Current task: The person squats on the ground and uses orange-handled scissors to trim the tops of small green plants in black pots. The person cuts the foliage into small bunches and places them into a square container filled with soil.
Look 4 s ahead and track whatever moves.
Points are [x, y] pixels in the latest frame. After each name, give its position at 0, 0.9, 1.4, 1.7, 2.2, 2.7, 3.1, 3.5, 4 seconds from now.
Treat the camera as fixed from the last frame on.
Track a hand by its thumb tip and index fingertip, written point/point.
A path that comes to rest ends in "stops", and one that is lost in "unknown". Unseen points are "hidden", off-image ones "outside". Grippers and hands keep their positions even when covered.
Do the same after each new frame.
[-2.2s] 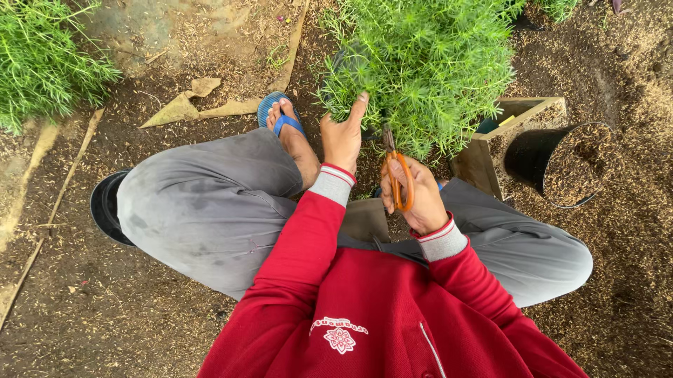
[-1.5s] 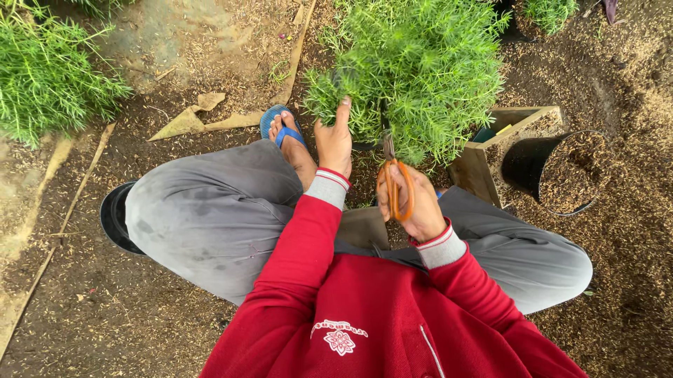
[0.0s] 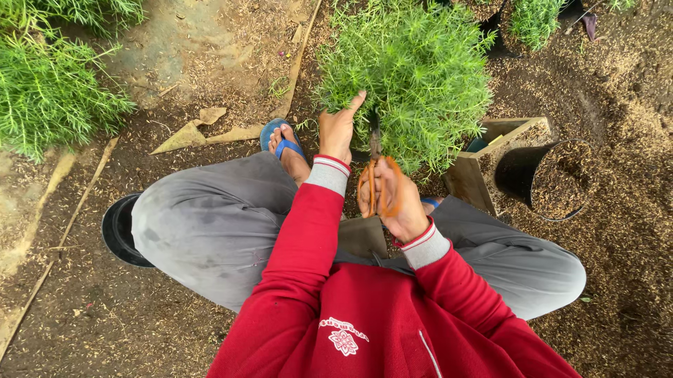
orange-handled scissors: [379, 168] [379, 163] [383, 156] [385, 148] [385, 204] [390, 176] [420, 193] stops
bunch of green plant cuttings: [342, 88] [340, 84] [342, 80] [341, 78] [296, 53] [327, 99] [433, 139] [471, 139] [477, 143]
left hand: [360, 97]/[358, 95] [359, 97]/[359, 90] [356, 96]/[352, 86] [356, 93]/[347, 81] [302, 71]/[305, 61] [344, 129]/[333, 89] [432, 170]/[442, 135] [475, 174]/[476, 147] [488, 175]/[493, 149]
right hand: [386, 159]/[366, 176] [385, 156]/[369, 172] [392, 145]/[372, 163] [388, 139]/[372, 157] [383, 207]/[379, 211] [389, 181]/[402, 183] [473, 185]/[503, 145] [500, 168]/[523, 150] [480, 187]/[497, 173]

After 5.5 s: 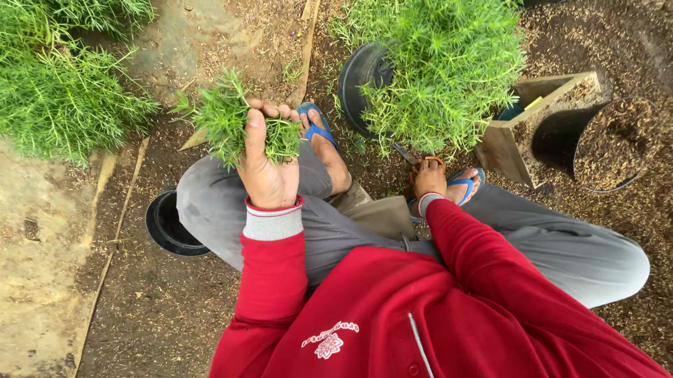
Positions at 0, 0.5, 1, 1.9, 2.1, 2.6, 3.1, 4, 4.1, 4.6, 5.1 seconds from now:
orange-handled scissors: [414, 164] [421, 168] [448, 226] [409, 128] [411, 129] [414, 201] [416, 207] [422, 209] [422, 209] [419, 191] [434, 187]
bunch of green plant cuttings: [238, 124] [345, 59] [384, 20] [370, 36] [369, 35] [338, 38] [375, 70] [416, 48] [418, 48] [415, 41] [360, 44]
left hand: [255, 116]/[258, 103] [372, 60]/[362, 60] [415, 34]/[384, 46] [401, 48]/[389, 57] [396, 47]/[388, 50] [359, 45]/[357, 30] [389, 68]/[397, 67] [429, 65]/[417, 84] [430, 69]/[415, 86] [428, 59]/[419, 51] [384, 44]/[387, 46]
right hand: [413, 172]/[423, 163] [421, 176]/[434, 164] [445, 233]/[455, 238] [417, 119]/[395, 138] [412, 124]/[397, 141] [413, 200]/[406, 211] [419, 204]/[405, 217] [416, 207]/[401, 220] [417, 208]/[402, 221] [420, 191]/[400, 202] [436, 182]/[409, 196]

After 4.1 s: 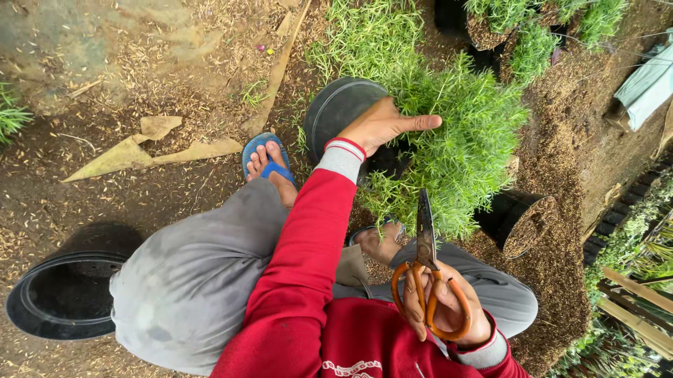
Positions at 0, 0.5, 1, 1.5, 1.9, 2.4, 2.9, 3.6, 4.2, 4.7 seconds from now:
orange-handled scissors: [428, 270] [425, 251] [438, 248] [456, 249] [456, 252] [461, 253] [455, 255] [416, 233] [425, 173] [413, 174]
bunch of green plant cuttings: [416, 97] [410, 87] [356, 68] [343, 90] [365, 105] [379, 94] [391, 84] [395, 72] [408, 69] [419, 78]
left hand: [431, 124]/[398, 129] [431, 115]/[403, 93] [388, 81]/[378, 79] [370, 107]/[367, 100] [383, 130]/[381, 127] [394, 109]/[386, 107] [408, 111]/[373, 121] [419, 99]/[392, 100] [426, 105]/[404, 112] [426, 115]/[397, 103]
right hand: [446, 281]/[412, 284] [441, 259]/[409, 263] [454, 250]/[420, 258] [475, 252]/[435, 253] [476, 255]/[436, 256] [484, 260]/[439, 263] [477, 256]/[432, 267] [436, 228]/[393, 245] [445, 159]/[401, 178] [432, 162]/[398, 178]

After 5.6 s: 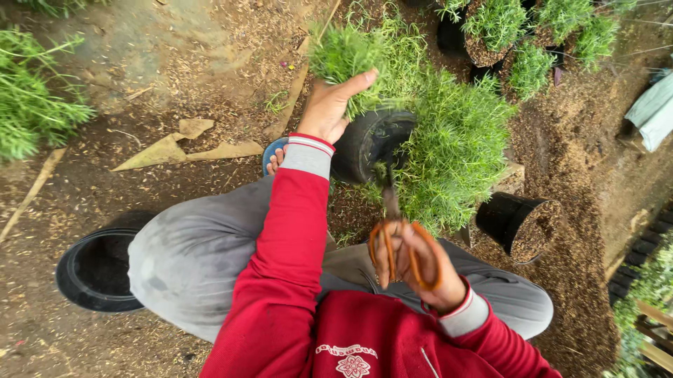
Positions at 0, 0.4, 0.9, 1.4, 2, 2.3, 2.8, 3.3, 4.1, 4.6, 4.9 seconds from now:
orange-handled scissors: [397, 231] [367, 231] [366, 214] stops
bunch of green plant cuttings: [348, 63] [327, 37] [421, 176] [517, 247] [501, 231] [499, 211] [548, 200] [543, 190] [506, 199] [488, 202] [486, 197]
left hand: [371, 77]/[357, 72] [365, 85]/[358, 39] [436, 188]/[453, 164] [484, 261]/[518, 236] [490, 269]/[524, 244] [497, 238]/[517, 222] [534, 228]/[579, 182] [525, 200]/[530, 179] [494, 187]/[524, 190] [479, 194]/[507, 189] [479, 198]/[494, 188]
right hand: [406, 228]/[386, 246] [362, 231]/[372, 225] [472, 258]/[454, 214] [591, 290]/[583, 253] [617, 322]/[613, 249] [599, 286]/[593, 224] [545, 243]/[569, 219] [542, 216]/[552, 200] [514, 214]/[532, 202] [494, 220]/[509, 204] [490, 217]/[495, 214]

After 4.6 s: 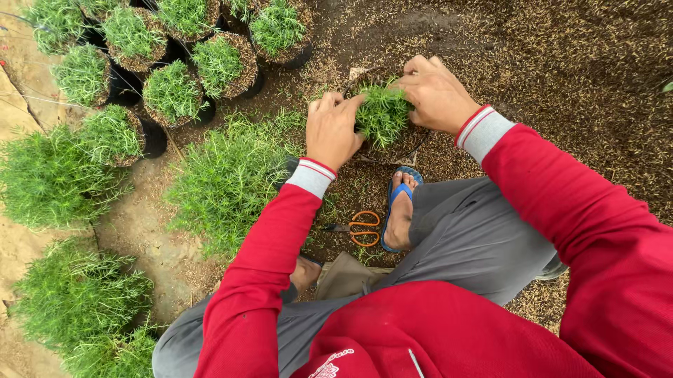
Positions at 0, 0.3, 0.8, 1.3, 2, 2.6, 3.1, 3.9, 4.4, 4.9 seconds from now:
bunch of green plant cuttings: [382, 113] [381, 108] [381, 98] [383, 94] [406, 70] [406, 70] [406, 70] [405, 84] [414, 68] [414, 68]
left hand: [358, 131]/[362, 96] [363, 131]/[358, 110] [373, 129]/[349, 124] [371, 126]/[351, 120] [385, 68]/[360, 36] [447, 54]/[422, 0] [438, 83]/[432, 48] [435, 94]/[428, 68] [431, 91]/[420, 27] [444, 111]/[455, 78]
right hand: [412, 111]/[390, 91] [413, 108]/[410, 102] [410, 102]/[408, 96] [415, 103]/[403, 86] [540, 37]/[528, 35] [602, 150]/[594, 134] [581, 98]/[574, 94] [399, 62]/[385, 62] [577, 65]/[588, 60] [618, 146]/[617, 146]

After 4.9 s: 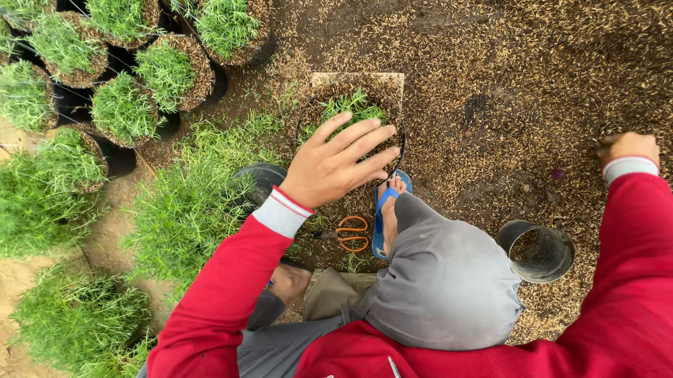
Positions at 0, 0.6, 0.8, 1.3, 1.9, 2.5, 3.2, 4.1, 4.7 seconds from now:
left hand: [386, 171]/[392, 140] [370, 120]/[369, 108] [368, 123]/[366, 112] [368, 121]/[365, 111] [352, 122]/[343, 96] [322, 196]/[310, 177] [338, 221]/[329, 194] [333, 219]/[326, 192] [331, 220]/[326, 191]
right hand: [601, 146]/[600, 145] [408, 152]/[404, 114] [387, 181]/[380, 136] [376, 225]/[348, 197] [353, 206]/[333, 178] [384, 187]/[372, 166] [377, 180]/[378, 161] [384, 158]/[373, 148] [363, 170]/[372, 153]

